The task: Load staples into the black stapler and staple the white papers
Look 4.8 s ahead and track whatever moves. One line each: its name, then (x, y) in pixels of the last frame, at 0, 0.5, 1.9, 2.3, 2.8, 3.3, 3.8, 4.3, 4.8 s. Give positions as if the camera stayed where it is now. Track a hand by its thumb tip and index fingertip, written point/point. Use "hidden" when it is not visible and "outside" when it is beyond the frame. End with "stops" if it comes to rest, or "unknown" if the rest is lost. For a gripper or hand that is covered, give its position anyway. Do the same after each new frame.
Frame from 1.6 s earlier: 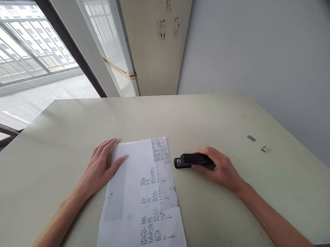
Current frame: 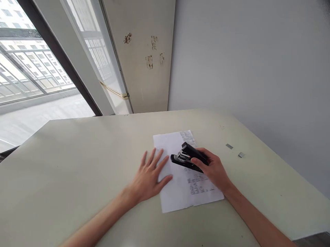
black stapler: (190, 157) (190, 158) (154, 168) (155, 169) (149, 188) (151, 175) (150, 152) (132, 135) (132, 130)
white printed papers: (185, 172) (206, 164) stops
strip of staples: hidden hidden hidden hidden hidden hidden (111, 166) (112, 169) (118, 173)
left hand: (171, 179)/(171, 157) (169, 163)/(172, 154) (106, 151)/(110, 152) (111, 150)/(121, 155) (117, 157)/(125, 157) (117, 162)/(125, 153) (112, 155)/(121, 159) (107, 156)/(120, 155) (112, 156)/(130, 156)
right hand: (191, 158)/(190, 154) (189, 160)/(188, 154) (161, 155)/(156, 155) (149, 172)/(151, 165) (142, 176)/(144, 174) (144, 171)/(150, 159) (143, 155)/(146, 145) (125, 139)/(125, 132) (118, 178)/(114, 173)

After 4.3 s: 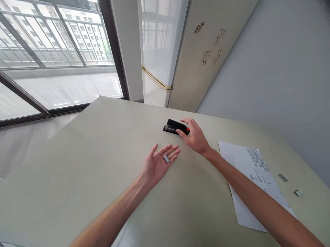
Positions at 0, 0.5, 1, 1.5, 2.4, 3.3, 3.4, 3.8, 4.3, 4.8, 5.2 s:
white printed papers: (253, 183) (253, 183) (253, 183) (253, 183) (253, 183) (253, 183) (253, 183) (242, 181) (178, 183) (170, 190) (171, 192)
strip of staples: (167, 158) (175, 164) (286, 177) (301, 179) (298, 180) stops
left hand: (160, 143)/(172, 146) (166, 145)/(182, 151) (166, 143)/(177, 146) (165, 143)/(175, 144) (166, 144)/(176, 146) (168, 144)/(177, 145) (168, 144)/(176, 145) (174, 144)/(178, 147) (184, 171)/(185, 155) (176, 180)/(180, 163) (175, 178)/(182, 164)
right hand: (179, 132)/(178, 124) (173, 169)/(169, 163) (279, 179)/(278, 175) (293, 184)/(294, 177) (270, 219)/(261, 212) (274, 215)/(266, 204) (273, 214)/(267, 200) (243, 218)/(248, 196) (286, 207)/(302, 192) (264, 161)/(270, 158) (204, 140)/(201, 132)

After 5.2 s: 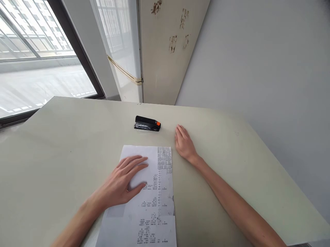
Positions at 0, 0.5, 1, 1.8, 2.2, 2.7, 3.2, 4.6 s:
black stapler: (147, 123) (147, 123) (147, 123) (147, 123) (145, 126) (181, 151) (203, 170) (201, 169)
white printed papers: (142, 196) (140, 196) (139, 196) (138, 201) (136, 206) (137, 200) (136, 192) (149, 188)
left hand: (144, 182)/(150, 166) (142, 183)/(148, 169) (140, 181)/(146, 168) (136, 174)/(141, 164) (140, 186)/(142, 166) (140, 183)/(141, 160) (141, 175)/(142, 157) (193, 174)/(191, 168)
right hand: (175, 135)/(173, 127) (167, 126)/(160, 122) (169, 129)/(163, 125) (164, 125)/(162, 123) (140, 129)/(144, 126) (184, 157)/(181, 151) (208, 175)/(201, 169) (215, 163)/(207, 157)

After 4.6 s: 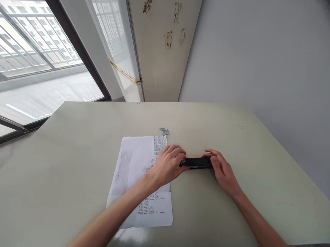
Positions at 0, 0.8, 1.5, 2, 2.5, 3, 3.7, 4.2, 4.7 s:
strip of staples: (165, 134) (165, 134) (167, 133) (174, 139) (179, 159) (180, 159) (180, 160) (177, 159) (177, 159)
left hand: (189, 169)/(186, 162) (166, 135)/(164, 136) (167, 133)/(165, 134) (174, 137)/(172, 140) (178, 160)/(177, 165) (177, 158)/(177, 161) (175, 157)/(177, 161) (173, 162)/(173, 155) (176, 167)/(169, 165)
right hand: (211, 158)/(204, 152) (201, 165)/(201, 159) stops

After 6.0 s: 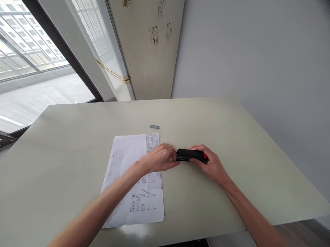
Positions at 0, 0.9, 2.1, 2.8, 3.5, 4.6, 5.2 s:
black stapler: (192, 156) (188, 157) (190, 163) (185, 163) (183, 163) (181, 163) (190, 162)
white printed papers: (134, 178) (133, 183) (147, 196) (157, 186) (157, 189) (159, 189) (160, 189)
left hand: (178, 163)/(172, 161) (142, 138)/(137, 140) (153, 143)/(152, 140) (176, 203)/(182, 169) (177, 203)/(181, 171) stops
right hand: (191, 158)/(191, 152) (189, 160)/(190, 154) (191, 165)/(190, 158) (178, 143)/(174, 140) (175, 146)/(172, 142) (173, 148)/(172, 143) (171, 151)/(169, 141)

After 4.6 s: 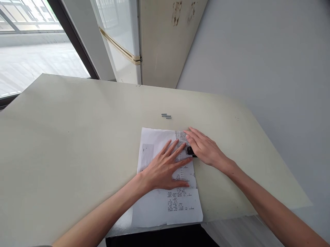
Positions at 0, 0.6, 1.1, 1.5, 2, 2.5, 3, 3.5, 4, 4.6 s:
black stapler: (194, 152) (202, 151) (196, 153) (201, 153) (195, 141) (197, 141) (198, 143) (206, 159) (213, 161) (213, 161)
white printed papers: (167, 176) (167, 175) (156, 179) (147, 180) (132, 174) (131, 172) (130, 172) (132, 188) (215, 164) (231, 152)
left hand: (190, 188)/(195, 159) (190, 187)/(195, 158) (178, 186)/(184, 158) (154, 174)/(159, 148) (134, 160)/(136, 137) (122, 146)/(107, 136) (121, 147)/(113, 152) (113, 151)/(107, 145) (188, 160)/(176, 167) (145, 140)/(139, 145)
right hand: (187, 137)/(183, 132) (183, 140)/(180, 130) (198, 150)/(192, 140) (201, 156)/(202, 148) (195, 145)/(196, 138) (196, 145)/(196, 139) (195, 147)/(194, 140) (203, 157)/(197, 149) (245, 141)/(232, 144) (229, 147)/(233, 138)

